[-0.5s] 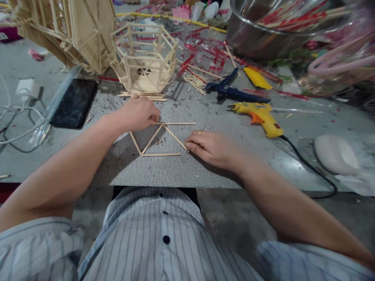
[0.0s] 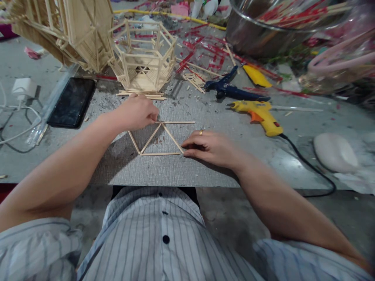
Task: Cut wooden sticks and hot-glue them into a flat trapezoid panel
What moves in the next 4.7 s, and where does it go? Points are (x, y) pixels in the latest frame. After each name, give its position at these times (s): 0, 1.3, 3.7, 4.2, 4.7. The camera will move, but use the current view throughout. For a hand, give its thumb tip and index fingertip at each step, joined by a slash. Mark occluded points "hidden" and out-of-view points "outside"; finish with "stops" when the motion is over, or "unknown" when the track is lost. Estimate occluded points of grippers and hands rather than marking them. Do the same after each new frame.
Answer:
yellow hot glue gun: (259, 112) (259, 112) (246, 119) (234, 140) (230, 141)
thin wooden stick: (173, 138) (177, 147) (172, 139) stops
left hand: (150, 120)/(150, 123) (166, 152)/(160, 149) (169, 152)/(161, 153) (171, 153)/(162, 154) (172, 154)/(162, 154)
right hand: (181, 152)/(180, 150) (178, 153)/(180, 149) (224, 139)/(225, 135) (219, 158)/(212, 151) (215, 158)/(211, 157)

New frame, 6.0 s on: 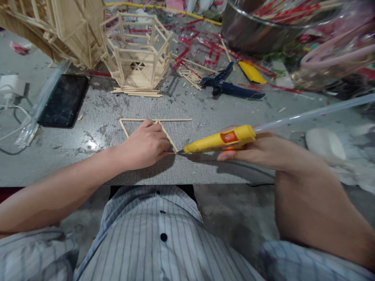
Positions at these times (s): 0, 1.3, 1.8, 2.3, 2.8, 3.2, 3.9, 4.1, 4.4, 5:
yellow hot glue gun: (227, 138) (260, 113) stops
left hand: (168, 151)/(159, 153) (165, 150)/(158, 153) (166, 150)/(159, 152) (167, 150)/(161, 153) (167, 150)/(160, 152) (168, 150)/(162, 153) (142, 110)/(141, 115) (138, 111)/(137, 115) (131, 109)/(132, 111) (132, 109)/(132, 113)
right hand: (211, 158)/(206, 153) (254, 114)/(272, 122) (181, 144)/(180, 148) (177, 146)/(176, 149) (176, 146)/(175, 148) (175, 146)/(175, 148) (185, 123)/(180, 125) (185, 120)/(180, 122) (183, 121)/(179, 123) (181, 118)/(178, 124)

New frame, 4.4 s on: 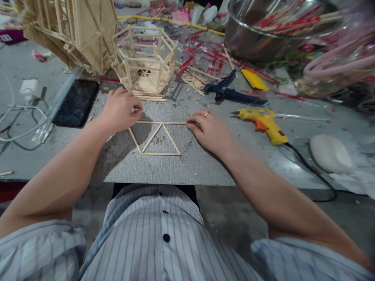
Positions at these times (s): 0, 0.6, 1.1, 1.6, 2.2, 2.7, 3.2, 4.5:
left hand: (137, 111)/(138, 113) (139, 112)/(138, 115) (143, 120)/(140, 122) (146, 118)/(139, 121) (146, 118)/(139, 122) (151, 120)/(147, 123) stops

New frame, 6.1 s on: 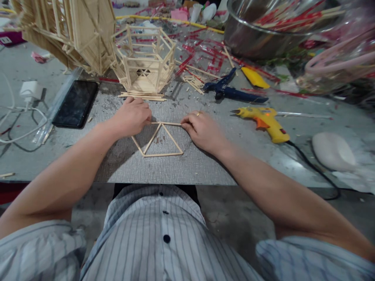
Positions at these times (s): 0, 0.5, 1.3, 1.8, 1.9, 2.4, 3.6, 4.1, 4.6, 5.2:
thin wooden stick: (172, 139) (173, 139) (172, 140) (173, 137) (173, 136) (173, 137) (172, 132) (171, 130) (171, 130) (175, 133)
left hand: (150, 119)/(145, 123) (152, 121)/(152, 125) (152, 120)/(152, 124) (146, 112)/(148, 112) (148, 114)/(147, 116) (157, 128)/(152, 129) (157, 124)/(158, 121) stops
right hand: (182, 124)/(179, 128) (164, 122)/(163, 125) (165, 122)/(164, 127) (170, 117)/(166, 121) (170, 118)/(167, 122) (166, 132)/(173, 134) (172, 129)/(173, 133) (174, 128)/(173, 133) (174, 127)/(173, 131) (179, 138)/(181, 136)

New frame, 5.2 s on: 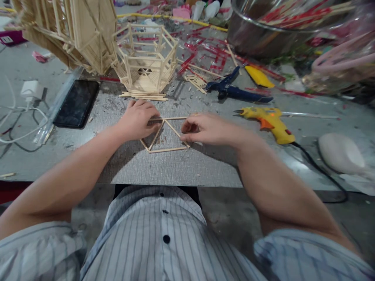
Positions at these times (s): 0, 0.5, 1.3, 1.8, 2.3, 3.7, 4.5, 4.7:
left hand: (158, 125)/(158, 122) (165, 136)/(159, 128) (162, 131)/(159, 122) (168, 138)/(164, 130) (172, 150)/(165, 149) (174, 149)/(164, 148) (148, 120)/(150, 123) (148, 122)/(148, 123)
right hand: (180, 138)/(183, 136) (187, 142)/(186, 146) (182, 148)/(182, 144) (185, 145)/(183, 144) (180, 140)/(180, 143) (177, 140)/(179, 143) (176, 134)/(176, 138) (174, 134)/(175, 138)

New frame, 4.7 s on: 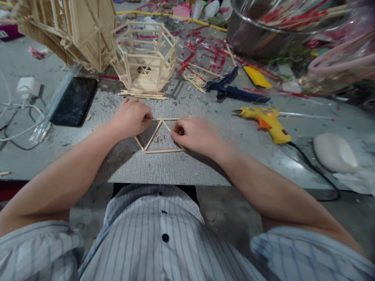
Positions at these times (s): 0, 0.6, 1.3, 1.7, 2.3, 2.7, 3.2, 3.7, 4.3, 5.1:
yellow hot glue gun: (265, 118) (265, 118) (265, 118) (265, 118) (265, 118) (265, 118) (265, 118) (265, 118) (265, 118) (284, 101)
thin wooden stick: hidden hidden hidden hidden hidden hidden hidden (148, 100) (194, 123) (196, 124)
left hand: (147, 121)/(147, 122) (147, 119)/(146, 122) (148, 122)/(145, 125) (146, 117)/(144, 123) (140, 110)/(136, 117) (139, 105)/(134, 111) (130, 103)/(137, 99) (132, 104)/(137, 103) (138, 107)/(142, 107) (139, 107)/(141, 108)
right hand: (173, 133)/(174, 137) (172, 133)/(173, 137) (171, 132)/(174, 136) (264, 104)/(261, 107) (272, 122)/(272, 121) (295, 115)/(285, 118) (176, 100)/(169, 103) (155, 98)/(158, 100) (203, 125)/(202, 128) (286, 110)/(286, 101)

